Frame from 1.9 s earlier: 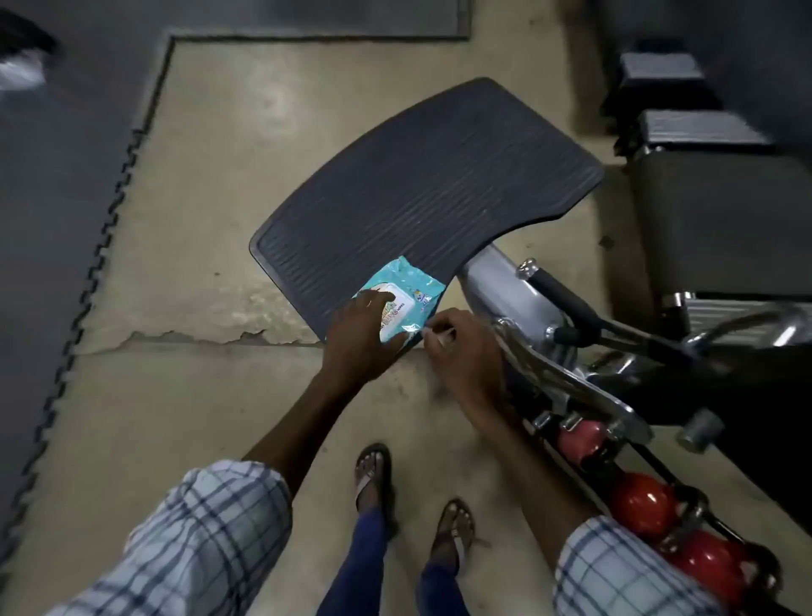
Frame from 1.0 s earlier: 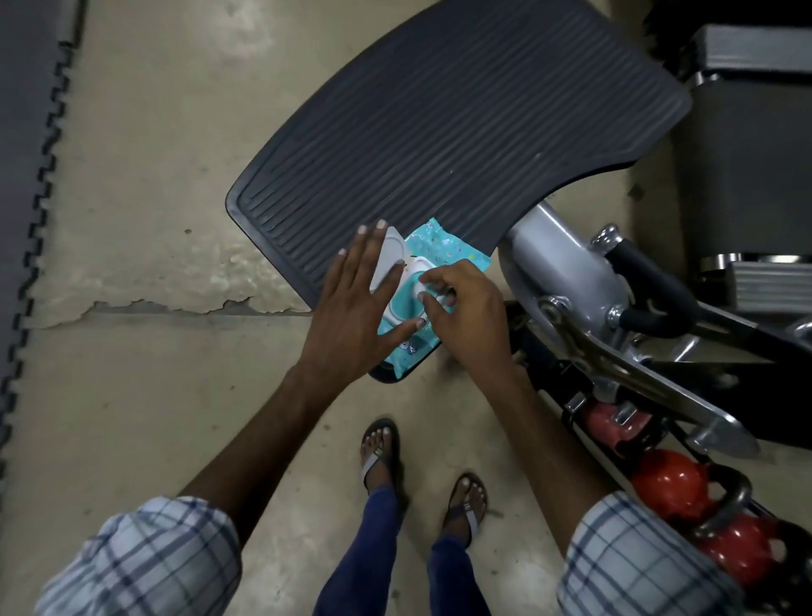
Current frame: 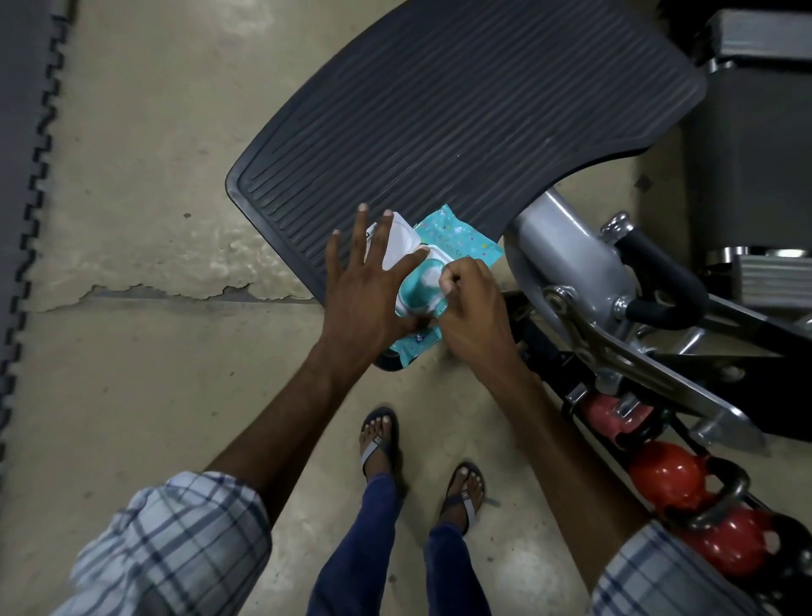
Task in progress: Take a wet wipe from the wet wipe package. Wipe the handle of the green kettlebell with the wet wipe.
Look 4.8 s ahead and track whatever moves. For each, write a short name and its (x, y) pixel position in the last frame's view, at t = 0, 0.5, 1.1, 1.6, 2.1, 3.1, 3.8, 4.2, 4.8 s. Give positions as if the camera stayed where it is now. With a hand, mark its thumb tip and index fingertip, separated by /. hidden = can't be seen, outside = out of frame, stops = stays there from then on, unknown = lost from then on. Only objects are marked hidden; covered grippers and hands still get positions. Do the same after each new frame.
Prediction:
white wet wipe: (434, 277) (448, 272) (521, 288) outside hidden hidden hidden hidden hidden
left hand: (443, 311)/(422, 243) (438, 313)/(419, 243) (439, 318)/(421, 244) (640, 455)/(655, 349) unknown
right hand: (447, 300)/(446, 292) (420, 292)/(459, 258) (534, 309)/(530, 280) outside unknown

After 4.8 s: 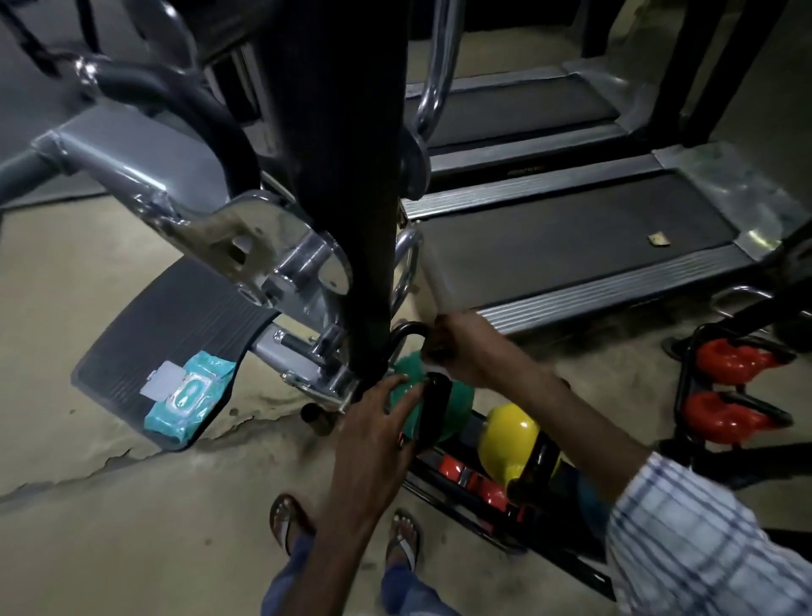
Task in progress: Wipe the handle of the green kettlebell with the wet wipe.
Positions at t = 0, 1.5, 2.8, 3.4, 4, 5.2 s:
white wet wipe: hidden (415, 447) hidden (465, 331) (454, 310) hidden
left hand: (418, 449)/(420, 380) (406, 444)/(431, 363) (429, 451)/(438, 362) (430, 452)/(437, 363) (427, 448)/(436, 360) (424, 437)/(409, 353)
right hand: (432, 355)/(434, 349) (435, 457)/(430, 456) (444, 382)/(443, 369) (454, 335)/(460, 332) (455, 312)/(457, 305) (428, 366)/(426, 364)

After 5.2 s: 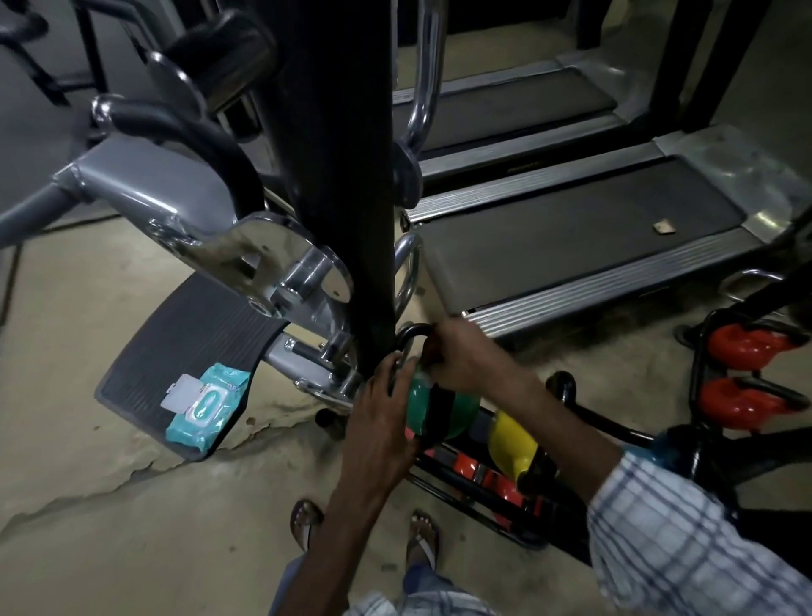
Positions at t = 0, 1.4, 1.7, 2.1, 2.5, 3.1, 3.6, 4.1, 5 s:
white wet wipe: hidden hidden hidden hidden (469, 339) (463, 316) hidden hidden (443, 315)
left hand: (434, 435)/(415, 354) (424, 449)/(446, 367) (428, 446)/(445, 366) stops
right hand: (433, 366)/(431, 364) (447, 417)/(434, 409) (447, 429)/(431, 416) (451, 401)/(440, 391) (455, 342)/(458, 346) (464, 322)/(465, 323) (438, 316)/(444, 311) (435, 336)/(438, 330) (454, 309)/(458, 321)

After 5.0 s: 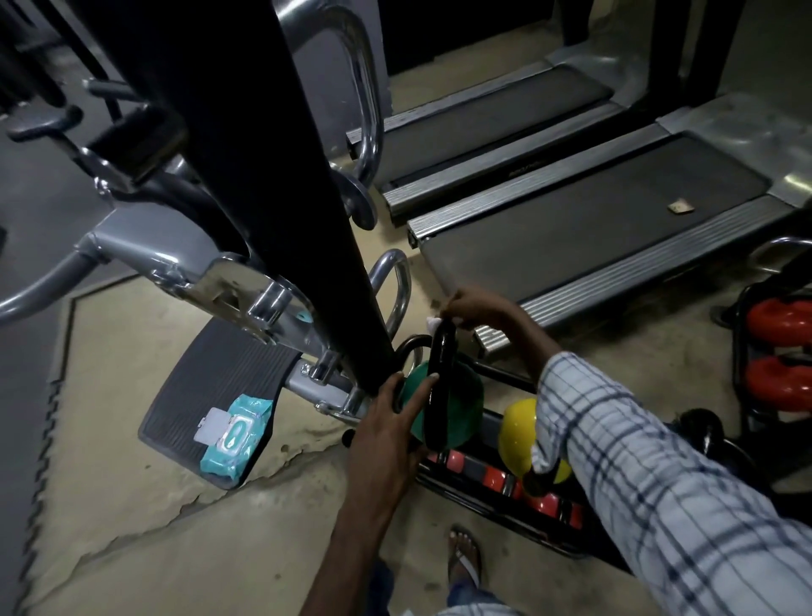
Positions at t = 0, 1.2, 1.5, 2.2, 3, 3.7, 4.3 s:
white wet wipe: (434, 324) (449, 429) (452, 402) (457, 348) (435, 322) hidden hidden
right hand: (444, 318)/(449, 328) (446, 422)/(442, 419) (439, 430)/(429, 421) (443, 350)/(441, 352) (440, 321)/(441, 322) (424, 327)/(428, 323) (429, 325)/(439, 324)

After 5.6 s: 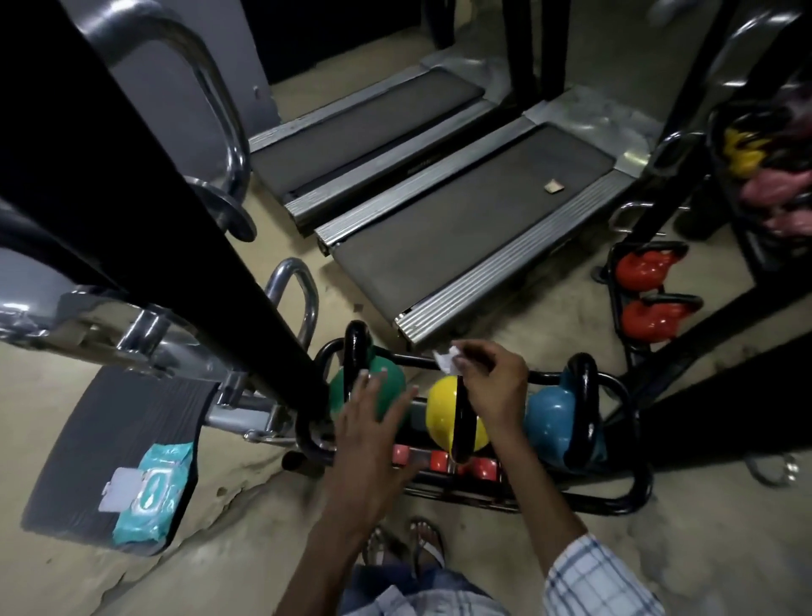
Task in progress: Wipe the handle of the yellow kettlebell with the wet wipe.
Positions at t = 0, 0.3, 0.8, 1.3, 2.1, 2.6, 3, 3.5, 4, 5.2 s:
white wet wipe: (448, 361) (459, 370) (457, 338) (470, 339) (464, 368) (456, 426) (487, 441) (479, 455) (482, 411) (476, 346)
left hand: (426, 460)/(414, 385) (459, 481)/(460, 410) (461, 475)/(464, 409) (463, 478)/(467, 403) (454, 467)/(459, 407) (458, 456)/(440, 391) (454, 466)/(463, 390) (464, 466)/(463, 389) stops
right hand: (457, 362)/(454, 347) (478, 383)/(465, 372) (469, 340)/(469, 337) (473, 349)/(469, 347) (477, 373)/(472, 368) (478, 435)/(462, 423) (489, 442)/(485, 437) (480, 447)/(483, 449) (477, 408)/(477, 406) (475, 358)/(478, 351)

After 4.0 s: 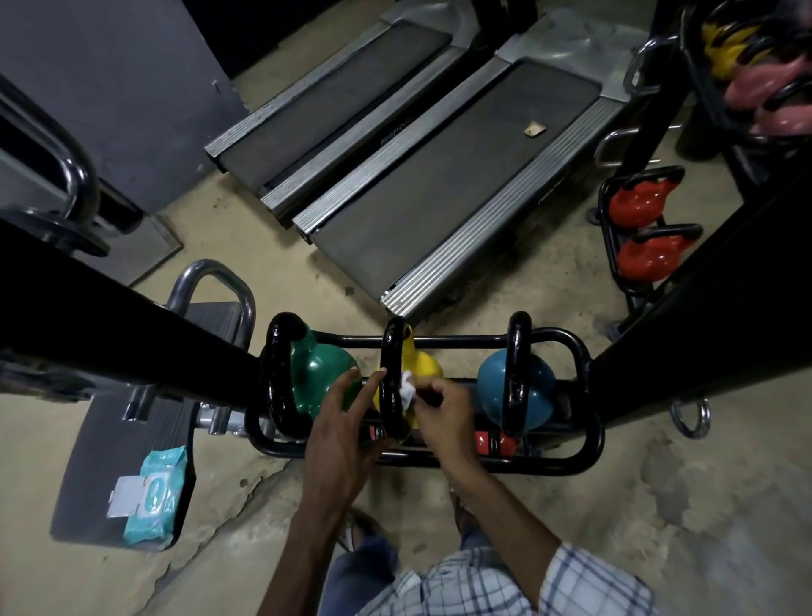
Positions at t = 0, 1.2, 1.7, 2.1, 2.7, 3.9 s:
white wet wipe: (407, 389) (405, 321) (405, 399) (410, 319) (376, 335) hidden
left hand: (394, 442)/(378, 367) (394, 445)/(379, 369) (391, 441)/(377, 369) (399, 445)/(380, 370) (395, 450)/(375, 370) (393, 439)/(345, 379)
right hand: (403, 386)/(400, 384) (406, 334)/(407, 326) (412, 412)/(409, 405) (412, 329)/(409, 323) (372, 329)/(390, 329) (375, 366)/(378, 354)

